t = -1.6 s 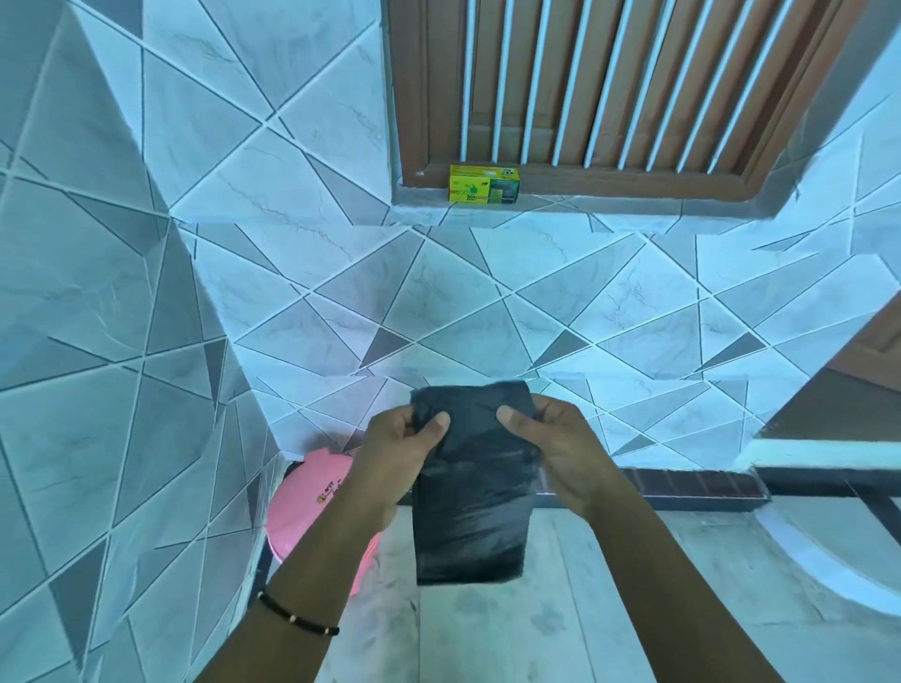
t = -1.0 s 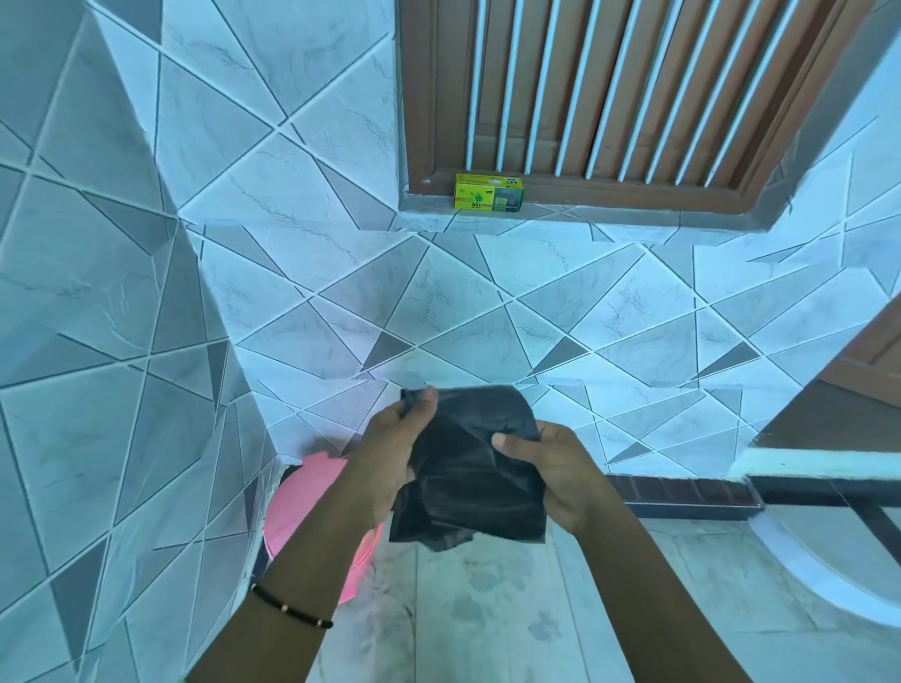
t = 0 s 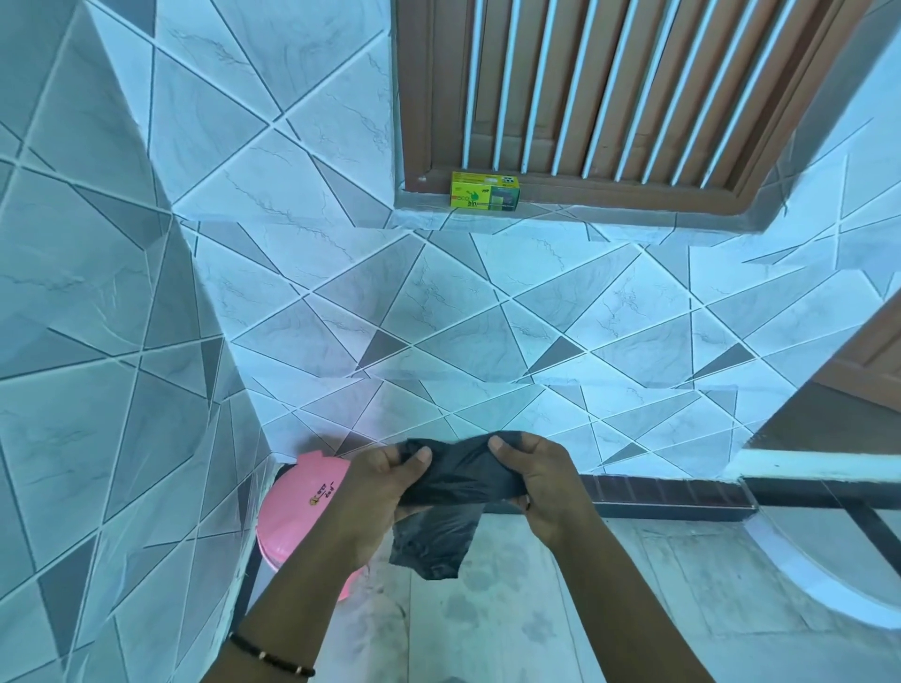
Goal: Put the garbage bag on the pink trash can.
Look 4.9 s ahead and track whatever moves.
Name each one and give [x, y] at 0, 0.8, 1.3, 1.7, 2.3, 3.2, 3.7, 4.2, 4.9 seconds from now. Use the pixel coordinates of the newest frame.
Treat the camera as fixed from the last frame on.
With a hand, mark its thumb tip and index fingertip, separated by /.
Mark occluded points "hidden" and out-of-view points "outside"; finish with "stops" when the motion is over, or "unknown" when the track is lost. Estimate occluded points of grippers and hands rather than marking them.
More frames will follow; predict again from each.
black garbage bag: [450, 490] [430, 487] [447, 490] [469, 464] [462, 515] [414, 505] [406, 493] [422, 529] [453, 525]
left hand: [429, 452]/[444, 454] [431, 438]/[431, 453] [387, 480]/[373, 449] [440, 472]/[424, 495] [447, 473]/[454, 483] [391, 455]/[409, 453] [420, 449]/[420, 454] [439, 461]/[438, 452] [319, 430]/[335, 448]
right hand: [486, 442]/[479, 441] [447, 468]/[443, 470] [511, 425]/[498, 421] [538, 391]/[517, 392] [469, 407]/[461, 415] [414, 511]/[414, 457] [440, 464]/[441, 473] [423, 456]/[422, 468] [503, 442]/[499, 445]

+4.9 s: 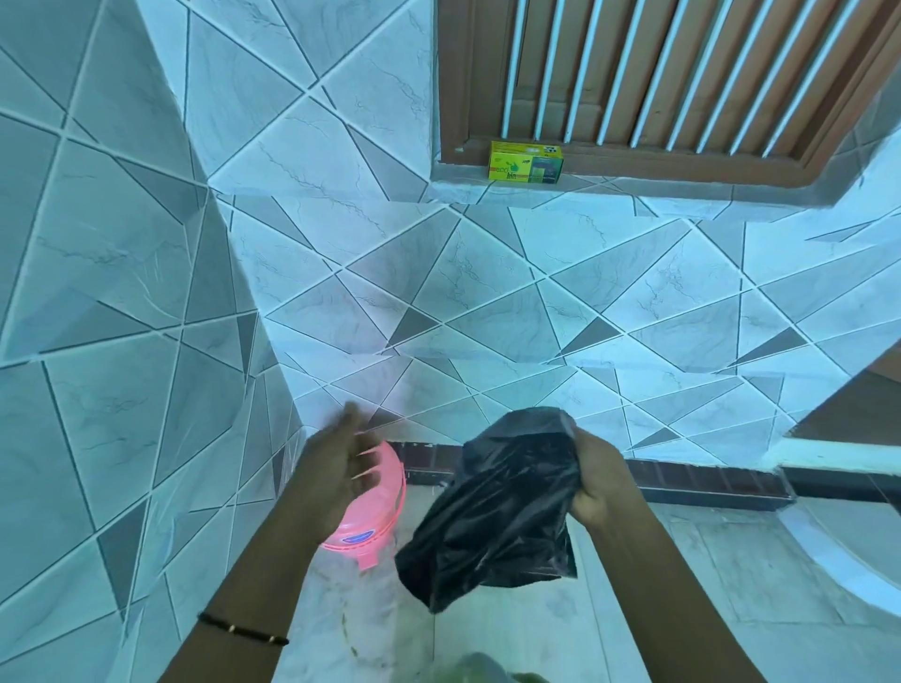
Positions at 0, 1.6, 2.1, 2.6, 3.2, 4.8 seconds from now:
black garbage bag: [496, 507] [420, 166] [433, 438] [453, 512] [397, 415] [320, 424]
left hand: [362, 408]/[378, 426] [277, 197]/[242, 188] [311, 348]/[316, 296] [330, 479]/[335, 457] [241, 434]/[245, 427] [236, 461]/[235, 439]
right hand: [548, 426]/[544, 428] [595, 164]/[584, 188] [567, 319]/[560, 310] [593, 459]/[584, 452] [540, 382]/[530, 363] [405, 404]/[397, 406]

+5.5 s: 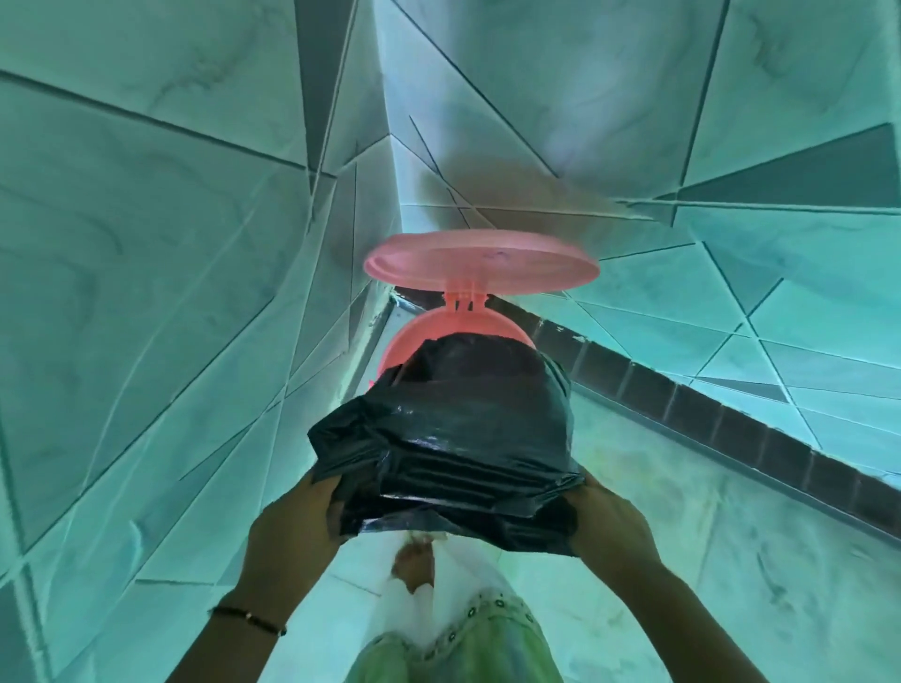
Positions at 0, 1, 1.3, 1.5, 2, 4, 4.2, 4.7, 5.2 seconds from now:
black garbage bag: [453, 444] [449, 392] [466, 399] [460, 404] [448, 401] [456, 391] stops
left hand: [346, 518]/[349, 481] [418, 406]/[422, 366] [410, 425]/[409, 396] [402, 450]/[402, 408] [402, 445]/[385, 405] [364, 373]/[367, 359] [362, 373]/[373, 348] [352, 372]/[369, 361] [378, 430]/[401, 439]
right hand: [571, 523]/[541, 484] [495, 424]/[475, 377] [526, 437]/[520, 396] [515, 464]/[517, 433] [486, 472]/[485, 466] [552, 442]/[539, 422] [540, 427]/[537, 409] [555, 405]/[540, 390] [529, 422]/[509, 432]

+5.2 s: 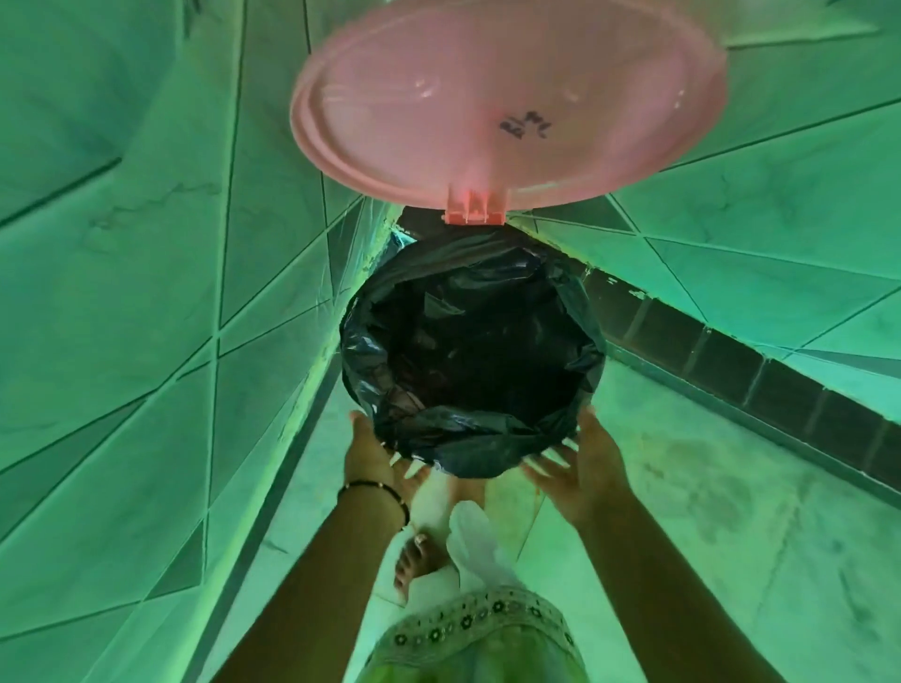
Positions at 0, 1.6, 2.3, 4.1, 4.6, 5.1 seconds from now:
black garbage bag: [472, 349] [481, 352] [472, 357] [495, 356] hidden hidden
pink trash can lid: [507, 101] [507, 101] [507, 101] hidden hidden [493, 345]
left hand: [360, 407]/[395, 419] [438, 343]/[434, 296] [402, 224]/[399, 233] unknown
right hand: [576, 405]/[545, 416] [640, 192]/[674, 180] [486, 232]/[483, 203] unknown

